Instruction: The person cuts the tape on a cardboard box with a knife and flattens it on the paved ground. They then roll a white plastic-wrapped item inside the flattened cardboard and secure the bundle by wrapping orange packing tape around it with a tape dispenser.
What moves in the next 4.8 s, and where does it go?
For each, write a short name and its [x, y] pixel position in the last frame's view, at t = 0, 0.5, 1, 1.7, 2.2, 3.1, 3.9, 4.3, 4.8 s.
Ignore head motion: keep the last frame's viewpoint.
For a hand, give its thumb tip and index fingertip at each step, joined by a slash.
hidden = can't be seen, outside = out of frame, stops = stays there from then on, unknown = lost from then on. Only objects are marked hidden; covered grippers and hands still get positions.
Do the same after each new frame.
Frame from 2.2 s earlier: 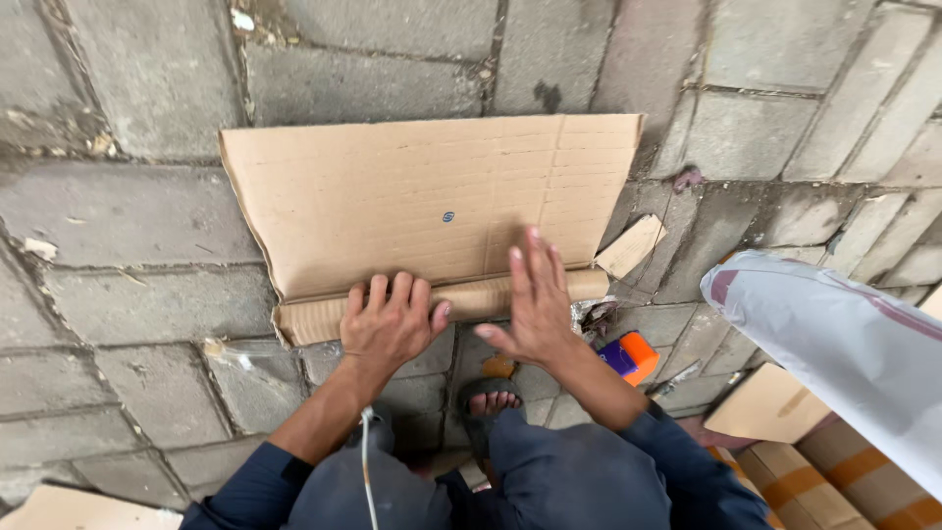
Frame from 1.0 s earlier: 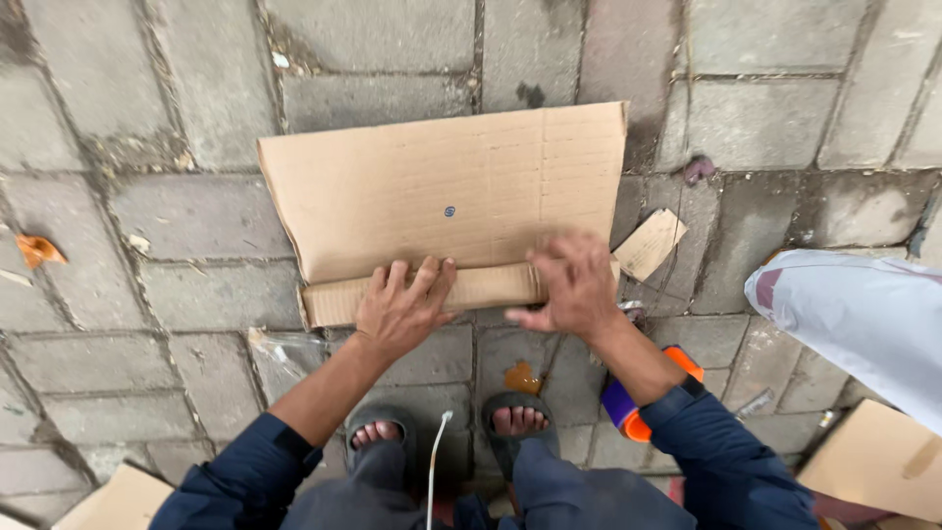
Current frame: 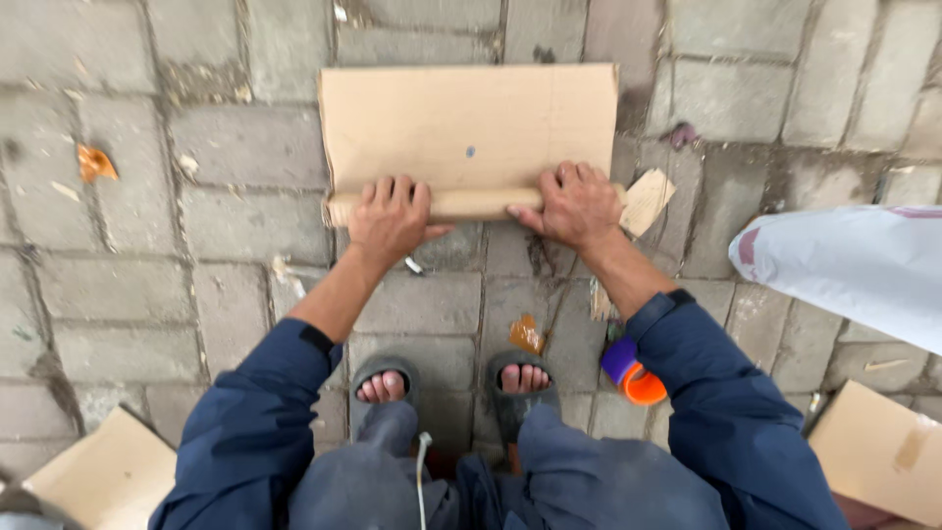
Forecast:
large creased cardboard sheet: [469, 155] [477, 225] [490, 227] [477, 196] [472, 192] [481, 238] [475, 190] [472, 160] [474, 165]
left hand: [450, 228]/[413, 199] [440, 288]/[417, 268] [467, 306]/[466, 223] [461, 260]/[454, 164] [449, 252]/[429, 213] [432, 257]/[432, 233] [459, 231]/[430, 206] [455, 195]/[432, 111] [459, 199]/[424, 133]
right hand: [508, 210]/[547, 187] [513, 281]/[554, 265] [526, 257]/[563, 184] [545, 352]/[533, 322] [513, 244]/[526, 205] [516, 289]/[540, 243] [504, 216]/[521, 132] [500, 186]/[528, 114] [496, 197]/[535, 123]

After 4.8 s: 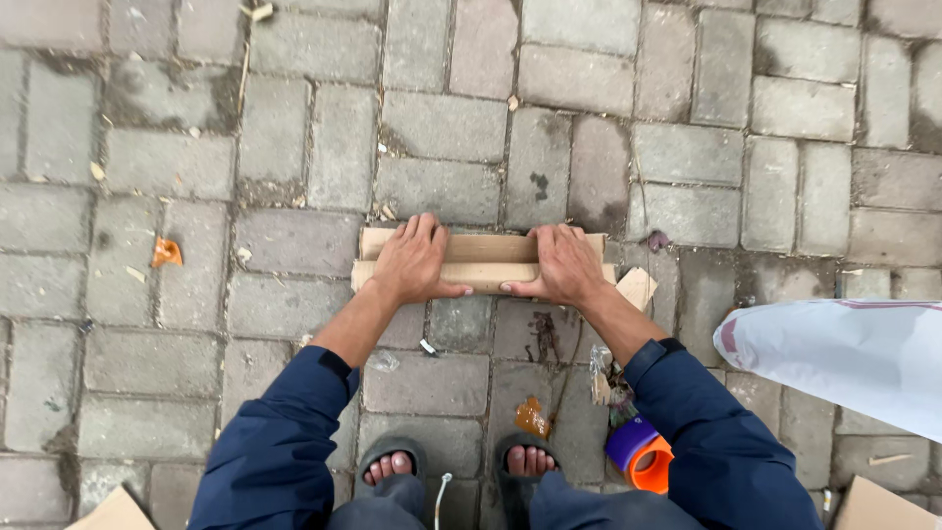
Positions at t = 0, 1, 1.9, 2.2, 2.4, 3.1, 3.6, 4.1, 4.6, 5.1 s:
large creased cardboard sheet: [483, 265] [484, 260] [477, 330] [480, 343] [482, 380] [457, 410] [458, 372] [450, 196] [548, 154] [533, 201]
left hand: [469, 293]/[441, 238] [469, 251]/[447, 245] [477, 357]/[462, 313] [479, 373]/[463, 324] [478, 416]/[463, 363] [424, 443]/[396, 390] [421, 391]/[399, 335] [334, 236]/[314, 170] [493, 337]/[468, 241] [407, 283]/[384, 221]
right hand: [501, 292]/[534, 233] [496, 243]/[523, 242] [487, 344]/[506, 296] [506, 375]/[529, 323] [503, 412]/[529, 363] [510, 438]/[540, 389] [510, 398]/[537, 362] [569, 239]/[585, 208] [663, 177]/[687, 198] [607, 298]/[597, 318]

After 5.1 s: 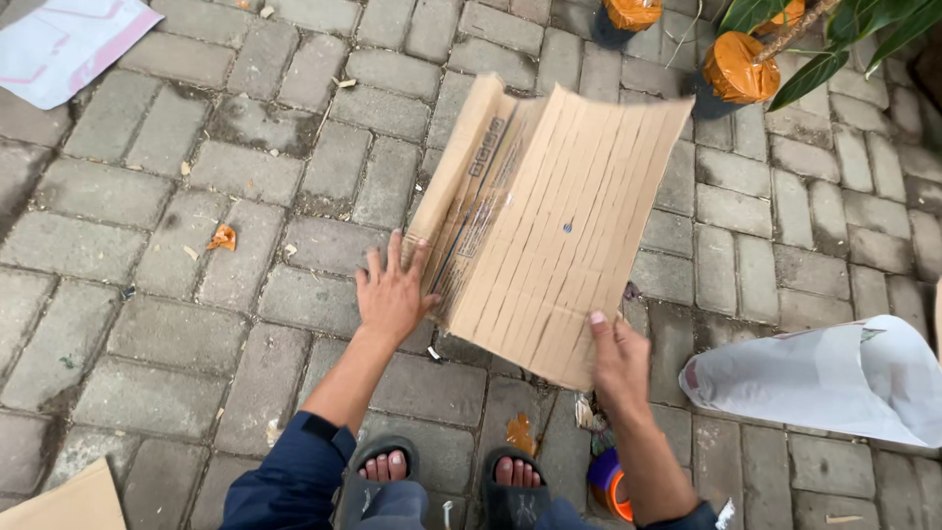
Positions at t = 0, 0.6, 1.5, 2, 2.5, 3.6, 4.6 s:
large creased cardboard sheet: [542, 236] [492, 315] [503, 324] [503, 309] [493, 299] [486, 293] [493, 302]
left hand: [426, 298]/[418, 241] [386, 252]/[385, 241] [401, 263]/[398, 249] [404, 279]/[396, 282] [387, 224]/[368, 207] [419, 226]/[387, 195] outside
right hand: [595, 314]/[586, 335] [477, 426]/[503, 435] [497, 283]/[504, 250] [498, 226]/[539, 240] [455, 309]/[479, 262] [476, 294]/[511, 247] [769, 409]/[794, 410]

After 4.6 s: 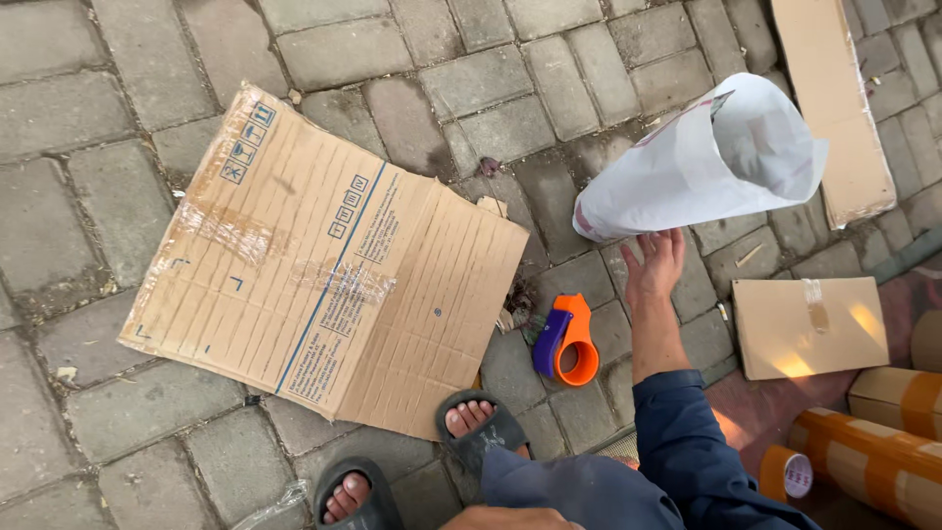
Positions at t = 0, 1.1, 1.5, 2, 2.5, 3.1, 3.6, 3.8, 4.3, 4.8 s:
large creased cardboard sheet: [336, 272] [336, 272] [336, 272] [336, 272] [336, 272] [336, 281] [348, 285] [357, 287] [351, 287] [375, 254]
plant wrapped in white sleeve: [699, 165] [602, 179] [254, 217] [250, 226] [256, 234] [271, 221] [273, 244] [284, 247] [259, 233] [269, 302]
left hand: [544, 529]/[564, 521] [347, 351]/[338, 318] [299, 367]/[194, 305] [268, 359]/[178, 301] [254, 352]/[162, 292] [193, 289]/[147, 255] [183, 282]/[189, 274] [199, 297]/[196, 272] [191, 291]/[182, 253] [168, 345]/[185, 309]
right hand: [654, 221]/[676, 204] [591, 213]/[582, 178] [281, 292]/[301, 252] [264, 313]/[290, 286] [266, 357]/[287, 307] [254, 310]/[291, 282] [251, 332]/[275, 302] [261, 331]/[278, 306] [257, 336]/[266, 290] [257, 392]/[259, 331]

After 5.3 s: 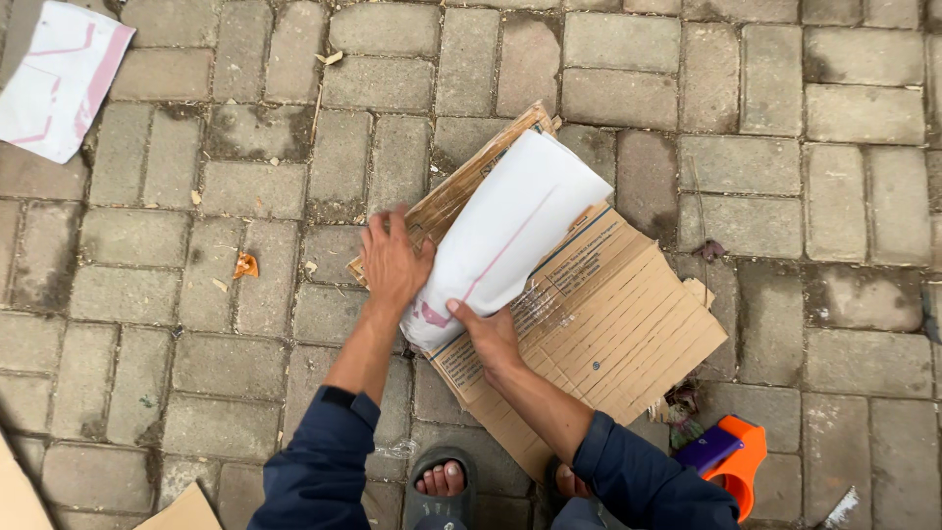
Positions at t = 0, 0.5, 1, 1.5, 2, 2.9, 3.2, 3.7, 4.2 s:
large creased cardboard sheet: [548, 294] [560, 302] [550, 309] [552, 324] [545, 316] [548, 307] [557, 308] [578, 329] [561, 320]
plant wrapped in white sleeve: [508, 233] [512, 239] [530, 236] [526, 234] [525, 240] [532, 240] [540, 262] [480, 395] [542, 265]
left hand: [429, 235]/[402, 204] [430, 253]/[428, 247] [472, 331]/[428, 258] [480, 328]/[431, 255] [496, 325]/[436, 254] [487, 331]/[431, 257] [484, 344]/[431, 275] [404, 365]/[356, 345] [488, 351]/[435, 279]
right hand: [446, 302]/[464, 285] [454, 296]/[461, 286] [462, 306]/[476, 300] [479, 306]/[479, 237] [500, 290]/[503, 218] [645, 221]/[677, 208] [634, 237]/[649, 253] [637, 373]/[657, 365] [661, 236]/[671, 252]

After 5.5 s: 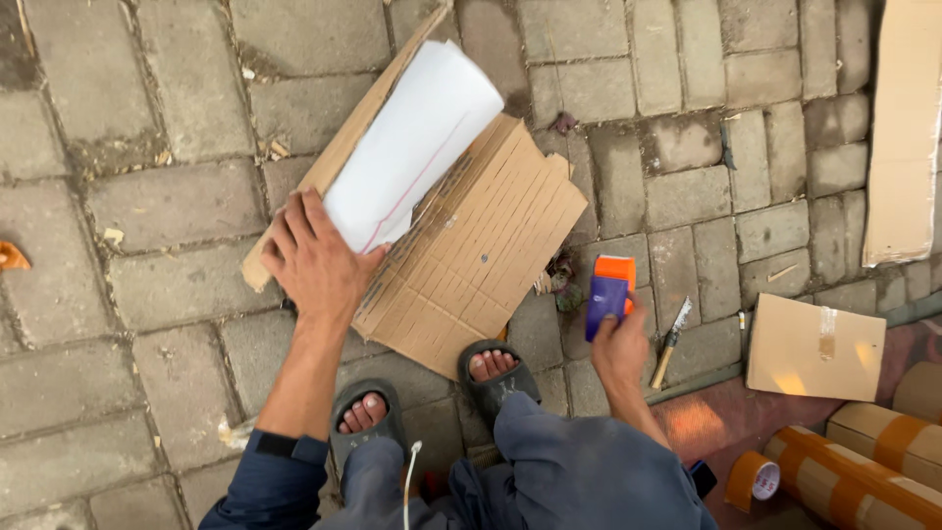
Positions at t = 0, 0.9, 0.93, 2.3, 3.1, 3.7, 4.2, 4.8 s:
large creased cardboard sheet: [434, 213] [411, 263] [411, 264] [415, 276] [406, 274] [408, 275] [412, 272] [386, 282]
plant wrapped in white sleeve: [409, 147] [404, 165] [398, 165] [375, 200] stops
orange and purple tape dispenser: [609, 297] [348, 236] [341, 241] [377, 319] [317, 296] [318, 293] [325, 293] [314, 288]
left hand: [385, 251]/[306, 189] [348, 218]/[357, 206] [339, 211]/[357, 204] [341, 194]/[344, 194] [303, 171]/[306, 171] [309, 166]/[311, 169] [299, 193]/[282, 169] [362, 295]/[340, 272]
right hand: [609, 314]/[635, 291] [440, 224]/[425, 147] [437, 227]/[422, 150] [480, 323]/[474, 241] [421, 293]/[418, 211] [408, 293]/[412, 212] [413, 295]/[417, 216] [400, 293]/[397, 220]

